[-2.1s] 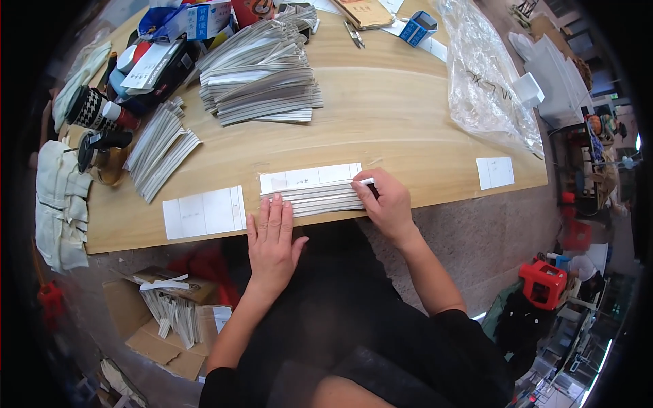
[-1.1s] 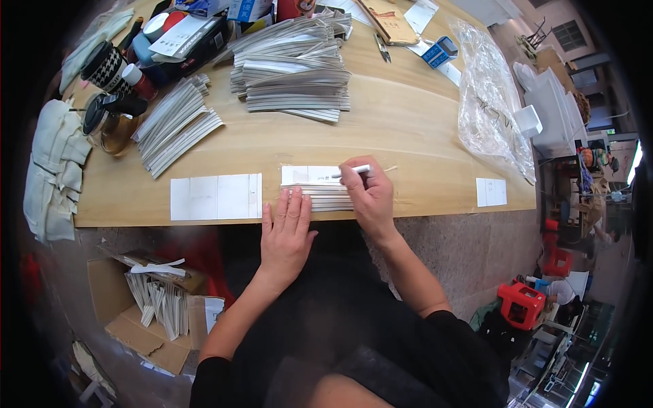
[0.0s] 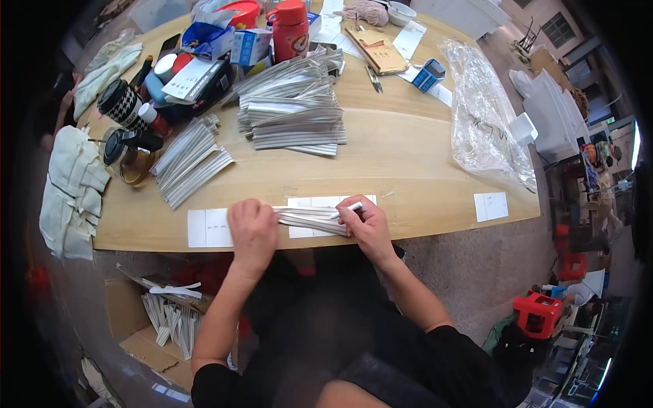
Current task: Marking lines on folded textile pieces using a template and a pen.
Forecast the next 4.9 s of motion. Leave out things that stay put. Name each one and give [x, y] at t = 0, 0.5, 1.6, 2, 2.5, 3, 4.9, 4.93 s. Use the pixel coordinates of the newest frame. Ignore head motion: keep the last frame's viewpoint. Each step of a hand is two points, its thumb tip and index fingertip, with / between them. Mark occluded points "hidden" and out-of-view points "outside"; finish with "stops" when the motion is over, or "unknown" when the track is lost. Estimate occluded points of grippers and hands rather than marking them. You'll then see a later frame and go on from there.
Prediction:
white marking pen: [352, 207] [357, 194] [351, 194] [357, 193] [358, 197] [389, 232] [375, 213] [374, 211]
striped folded fabric piece: [311, 219] [213, 170] stops
striped folded fabric piece: hidden hidden hidden [311, 131] [319, 122] [338, 216] [325, 222] [325, 221]
left hand: [276, 217]/[269, 216] [224, 198]/[217, 188] [290, 133]/[288, 132] [295, 129]/[293, 127] [298, 117]/[301, 110] [332, 210]/[330, 207] [352, 253]/[363, 224] [350, 254]/[360, 224]
right hand: [340, 208]/[338, 208] [357, 193]/[353, 191] [352, 188]/[347, 193] [357, 187]/[353, 194] [356, 194]/[352, 200] [387, 232]/[388, 226] [370, 213]/[372, 208] [369, 212]/[371, 208]

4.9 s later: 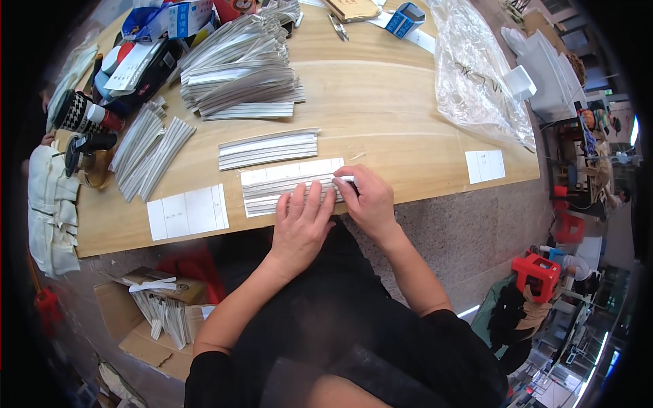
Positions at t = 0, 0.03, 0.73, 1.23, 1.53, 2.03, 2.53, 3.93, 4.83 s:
white marking pen: [346, 178] [345, 177] [315, 183] [304, 168] [285, 183] [286, 166] [337, 179] [335, 178] [368, 32]
striped folded fabric piece: [290, 194] [290, 193] [295, 192] [295, 192] [295, 194] [293, 193] [202, 177] hidden hidden
small stack of striped fabric pieces: [140, 150] [140, 150] [140, 150] [140, 150] [140, 150] [140, 150] [140, 150] [160, 300] hidden
left hand: [326, 225]/[332, 192] [323, 226]/[329, 192] [283, 231]/[276, 195] [284, 226]/[278, 194] [285, 225]/[279, 196] [287, 221]/[278, 195] [183, 196]/[175, 197] [178, 306]/[169, 300] [217, 221]/[207, 195]
right hand: [339, 180]/[341, 174] [339, 179]/[341, 173] [312, 185]/[311, 178] [292, 173]/[293, 171] [280, 188]/[280, 181] [280, 168]/[284, 167] [332, 175]/[329, 175] [330, 177]/[328, 172] [370, 41]/[377, 37]

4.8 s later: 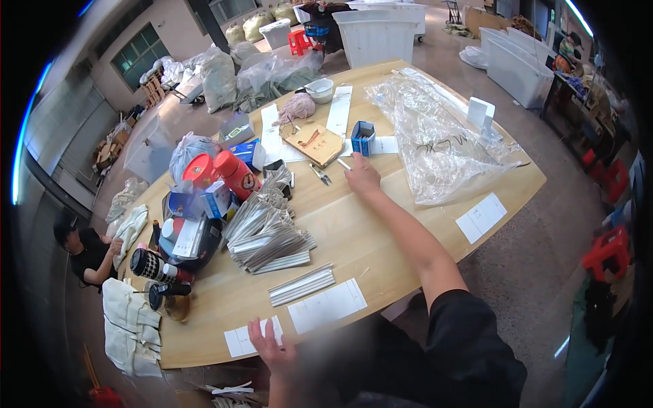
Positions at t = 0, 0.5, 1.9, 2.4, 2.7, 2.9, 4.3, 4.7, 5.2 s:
white marking pen: hidden hidden hidden hidden hidden hidden hidden [368, 187] [357, 255]
left hand: [279, 341]/[267, 324] [292, 323]/[285, 309] [294, 321]/[290, 310] [296, 321]/[291, 309] [298, 319]/[293, 308] [298, 321]/[293, 310] [298, 321]/[293, 309] [296, 317]/[292, 305] [284, 310]/[282, 301]
right hand: [349, 169]/[354, 162] [365, 135]/[364, 133] [365, 140]/[365, 138] [365, 136]/[366, 136] [374, 138]/[374, 136] [369, 138]/[370, 135] [364, 119]/[364, 119] [361, 174]/[356, 173] [351, 251]/[344, 240]

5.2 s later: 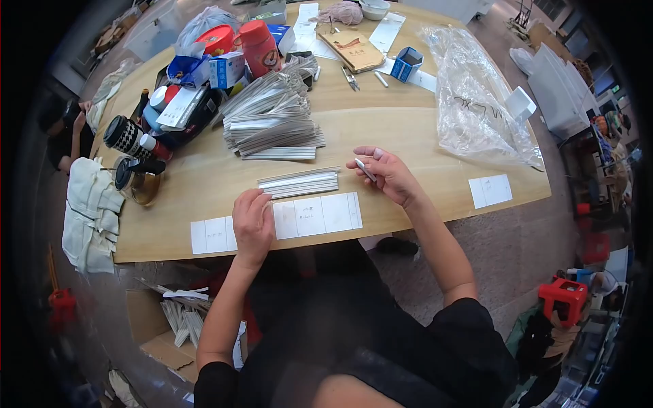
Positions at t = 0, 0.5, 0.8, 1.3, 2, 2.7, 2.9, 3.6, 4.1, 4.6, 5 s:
white marking pen: [365, 170] [394, 180] [387, 189] [376, 205] [360, 227] [368, 229] [385, 207] [368, 209] [360, 209] [373, 197] [339, 213]
striped folded fabric piece: [299, 184] [310, 179] [329, 189] [321, 200] [324, 204] [316, 225] stops
left hand: [267, 208]/[269, 197] [280, 194]/[277, 189] [295, 207]/[294, 203] [299, 207]/[297, 196] [299, 217]/[303, 212] [341, 245]/[341, 222] [338, 246]/[338, 223] [344, 241]/[351, 217] [344, 241]/[350, 216] [304, 258]/[297, 228] unknown
right hand: [362, 164]/[355, 151] [390, 179]/[389, 167] [382, 179]/[375, 175] [341, 203]/[331, 190] [364, 220]/[348, 206] [362, 225]/[359, 210] [379, 210]/[382, 194] [363, 213]/[361, 206] [356, 210]/[358, 205] [361, 199]/[363, 200] [334, 214]/[333, 209]

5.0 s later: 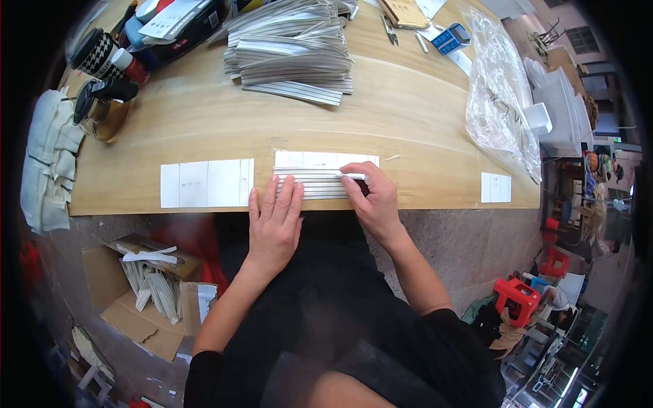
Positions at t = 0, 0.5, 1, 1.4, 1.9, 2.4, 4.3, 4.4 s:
white marking pen: [352, 176] [334, 170] [319, 175] [319, 174] [314, 175] [365, 102] hidden hidden
striped folded fabric piece: [322, 183] [317, 184] [317, 186] [318, 185] [321, 185] [250, 148] [188, 132] [188, 132]
right hand: [346, 176]/[346, 170] [329, 170]/[329, 164] [313, 177]/[313, 170] [313, 174]/[314, 168] [309, 173]/[313, 169] [354, 107]/[349, 97] [370, 180]/[363, 174] [370, 179]/[363, 174]

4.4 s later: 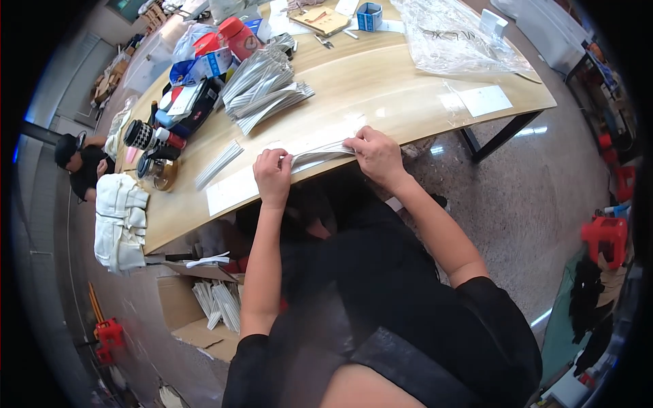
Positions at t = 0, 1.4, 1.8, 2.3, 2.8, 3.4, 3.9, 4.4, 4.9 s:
white marking pen: hidden [357, 171] [360, 168] [362, 166] [364, 163] [366, 150] [359, 152] [345, 155] [341, 159]
striped folded fabric piece: [319, 154] [313, 164] [327, 159] [314, 162] [316, 167] [319, 170] stops
left hand: [289, 156]/[285, 157] [327, 186]/[339, 163] [311, 176]/[324, 161] [346, 177]/[344, 151] [341, 177]/[346, 151] [344, 182]/[350, 156] [343, 186]/[343, 160] [308, 202]/[306, 177] [308, 202]/[308, 177]
right hand: [358, 148]/[349, 146] [362, 172]/[348, 155] [357, 165]/[348, 151] [361, 160]/[350, 148] [366, 160]/[352, 148] [359, 149]/[361, 149] [351, 152]/[356, 148] [340, 154]/[340, 150] [336, 161]/[335, 156]

